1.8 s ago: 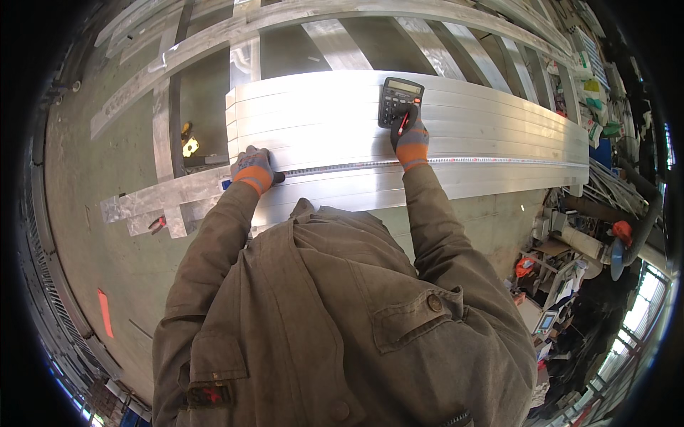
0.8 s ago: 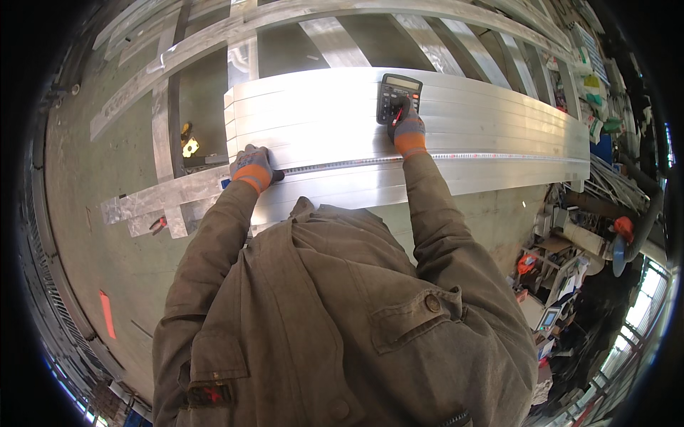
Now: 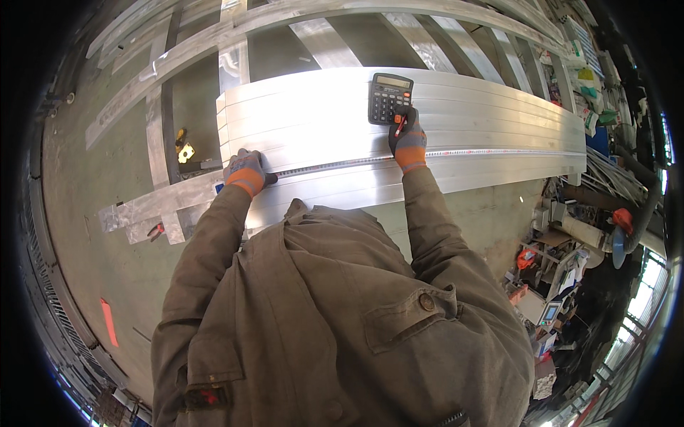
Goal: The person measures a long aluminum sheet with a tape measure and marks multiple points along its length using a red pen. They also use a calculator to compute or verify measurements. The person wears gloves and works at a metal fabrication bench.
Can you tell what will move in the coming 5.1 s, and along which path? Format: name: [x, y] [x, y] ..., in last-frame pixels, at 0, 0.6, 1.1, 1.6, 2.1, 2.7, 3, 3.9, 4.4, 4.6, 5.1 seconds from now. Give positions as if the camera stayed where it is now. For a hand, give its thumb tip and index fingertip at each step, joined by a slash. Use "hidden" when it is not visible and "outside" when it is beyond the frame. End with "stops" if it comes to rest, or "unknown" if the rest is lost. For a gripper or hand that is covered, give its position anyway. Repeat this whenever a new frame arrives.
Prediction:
red pen: [401, 126] [403, 125] [392, 128] [417, 135] [413, 135] [412, 133] [411, 132] stops
right hand: [396, 122]/[401, 110] [397, 123]/[402, 109] [386, 127]/[393, 111] [410, 131]/[414, 122] [409, 131]/[412, 121] [408, 128]/[412, 118] [407, 127]/[410, 117] [402, 128]/[404, 118] stops

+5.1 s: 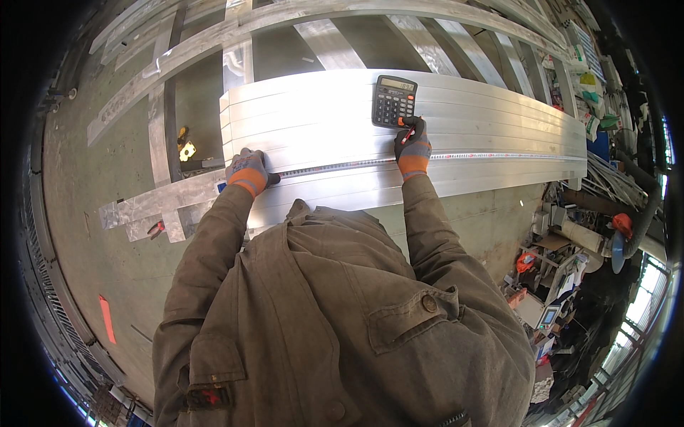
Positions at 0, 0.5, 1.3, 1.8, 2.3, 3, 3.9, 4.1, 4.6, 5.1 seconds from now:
red pen: [409, 135] [408, 135] [396, 123] [385, 115] [391, 116] [420, 121] [400, 135] [400, 127] [395, 123] [421, 137]
right hand: [404, 130]/[407, 121] [404, 130]/[407, 121] [390, 121]/[396, 109] [380, 115]/[386, 104] [388, 119]/[394, 104] [412, 118]/[419, 108] [397, 132]/[399, 121] [398, 122]/[402, 112] [392, 120]/[395, 109] [416, 132]/[419, 123]

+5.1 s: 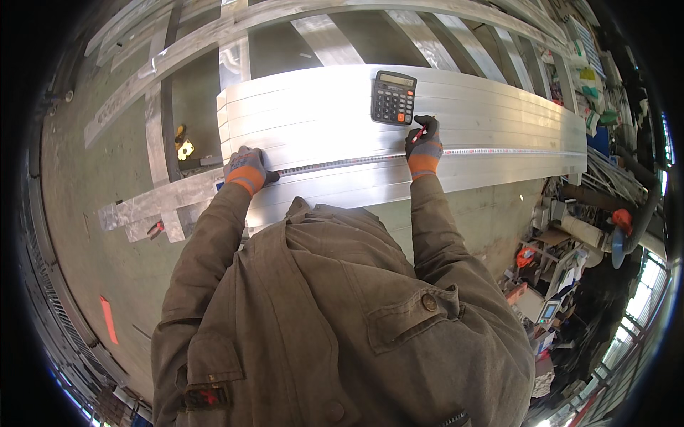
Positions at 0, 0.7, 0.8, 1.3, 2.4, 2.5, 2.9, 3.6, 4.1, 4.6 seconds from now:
red pen: [421, 132] [332, 161] [332, 161] [363, 164] [338, 189] [354, 173] [420, 114] [415, 119] [417, 121] [398, 129]
right hand: [416, 128]/[419, 118] [333, 163]/[326, 153] [334, 164]/[327, 155] [359, 166]/[355, 156] [333, 194]/[331, 178] [349, 175]/[346, 160] [410, 114]/[418, 97] [407, 116]/[415, 107] [412, 118]/[414, 109] [395, 124]/[397, 116]

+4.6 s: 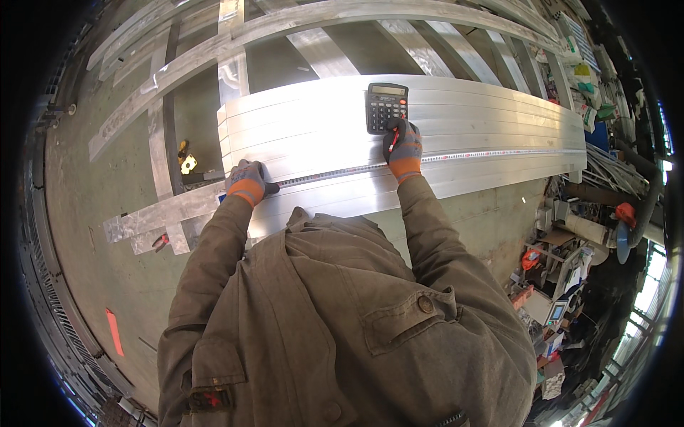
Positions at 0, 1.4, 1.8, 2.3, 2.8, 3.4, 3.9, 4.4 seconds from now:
red pen: [394, 138] [397, 123] [394, 124] [415, 138] [402, 133] [403, 133] [394, 131] [398, 128]
right hand: [391, 132]/[393, 124] [390, 121]/[393, 112] [387, 121]/[390, 111] [409, 132]/[411, 124] [396, 131]/[397, 121] [395, 128]/[398, 120] [386, 127]/[391, 114] [393, 123]/[395, 115]

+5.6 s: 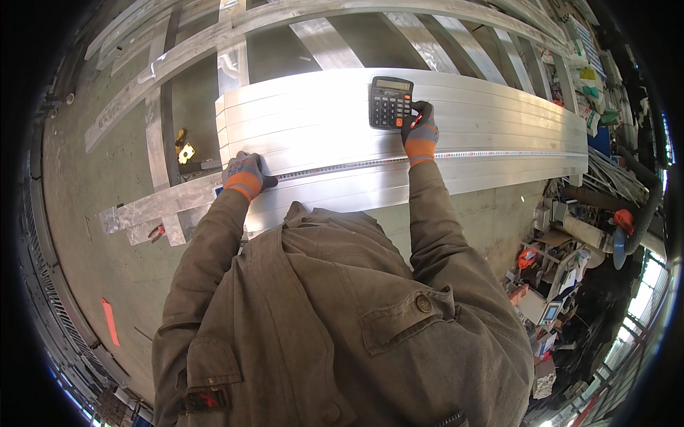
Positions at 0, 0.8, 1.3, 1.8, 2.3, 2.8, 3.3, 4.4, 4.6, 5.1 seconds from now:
red pen: [416, 120] [394, 120] [407, 128] [417, 140] [412, 138] stops
right hand: [408, 116]/[412, 107] [387, 119]/[391, 102] [401, 123]/[404, 114] [412, 136]/[413, 126] [408, 133]/[409, 124] stops

